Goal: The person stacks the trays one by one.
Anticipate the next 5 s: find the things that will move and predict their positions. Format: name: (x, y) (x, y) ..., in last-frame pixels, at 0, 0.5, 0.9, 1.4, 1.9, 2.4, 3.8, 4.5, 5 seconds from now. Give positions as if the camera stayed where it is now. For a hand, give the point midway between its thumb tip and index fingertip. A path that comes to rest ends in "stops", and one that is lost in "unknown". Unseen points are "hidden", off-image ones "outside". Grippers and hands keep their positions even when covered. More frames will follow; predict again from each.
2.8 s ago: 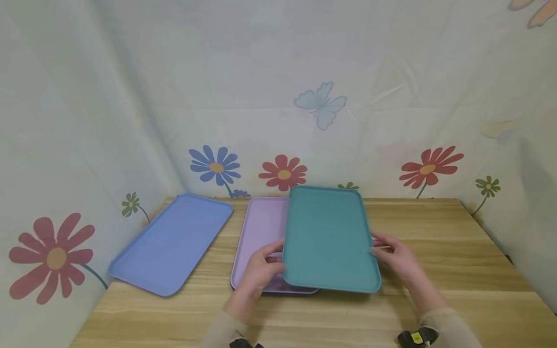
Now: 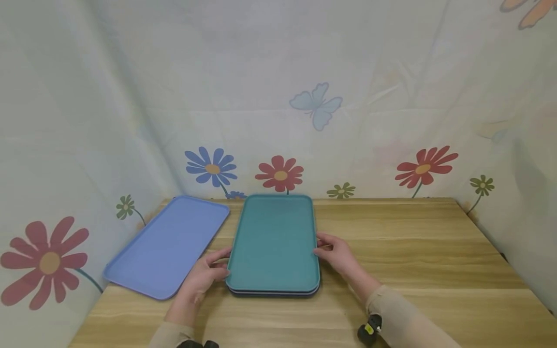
left hand: (227, 258) (226, 258) (226, 259) (227, 259) (228, 259) (227, 258) (206, 245) (170, 238) (151, 241)
right hand: (309, 240) (309, 241) (309, 241) (309, 241) (309, 242) (309, 242) (281, 239) (239, 258) (217, 268)

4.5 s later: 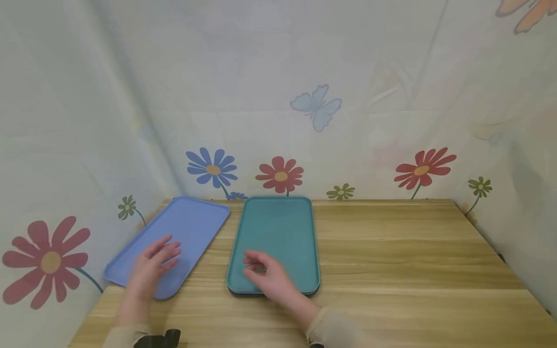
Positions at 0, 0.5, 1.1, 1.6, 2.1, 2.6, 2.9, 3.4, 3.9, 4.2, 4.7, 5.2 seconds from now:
left hand: (171, 238) (152, 241) (134, 240) (129, 241) (132, 246) (141, 254) (144, 259) (144, 268) (141, 266) (137, 262) (134, 259) (132, 258)
right hand: (240, 258) (217, 267) (198, 272) (191, 274) (187, 272) (186, 274) (187, 274) (190, 272) (194, 270) (195, 271) stops

